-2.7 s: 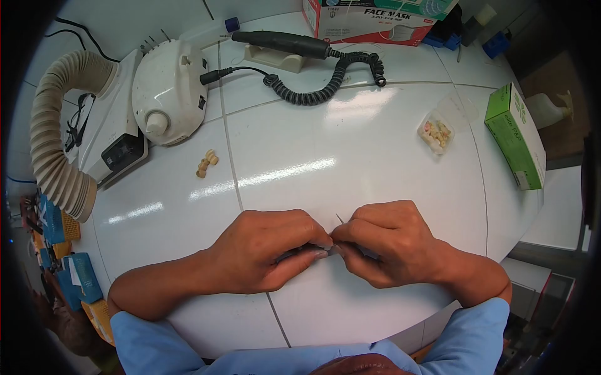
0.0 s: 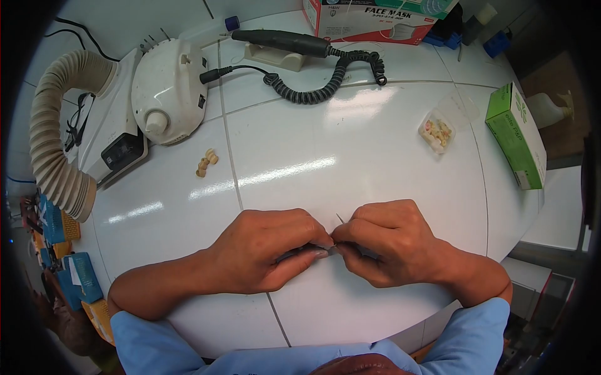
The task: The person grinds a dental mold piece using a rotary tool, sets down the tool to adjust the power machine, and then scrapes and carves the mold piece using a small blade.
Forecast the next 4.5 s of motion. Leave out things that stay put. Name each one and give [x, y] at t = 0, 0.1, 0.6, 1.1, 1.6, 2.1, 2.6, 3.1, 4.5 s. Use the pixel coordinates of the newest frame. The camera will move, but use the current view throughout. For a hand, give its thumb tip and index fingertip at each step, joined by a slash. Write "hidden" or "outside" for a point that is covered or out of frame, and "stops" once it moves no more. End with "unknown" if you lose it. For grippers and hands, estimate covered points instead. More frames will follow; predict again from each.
small ivory dental mold piece: [333, 245] [333, 244] [334, 244] [326, 234] [328, 237] [327, 238] stops
small thin metal blade: [342, 220] [342, 220] [342, 220] [341, 208] [343, 212] [342, 215] [349, 207] [345, 212] [335, 234]
right hand: [346, 246]/[348, 242] [346, 246]/[348, 242] [347, 244]/[348, 242] [348, 241]/[335, 229] [338, 242]/[338, 231] [338, 244]/[337, 235] [350, 238]/[338, 229] [362, 213]/[352, 213] [351, 233]/[350, 230]

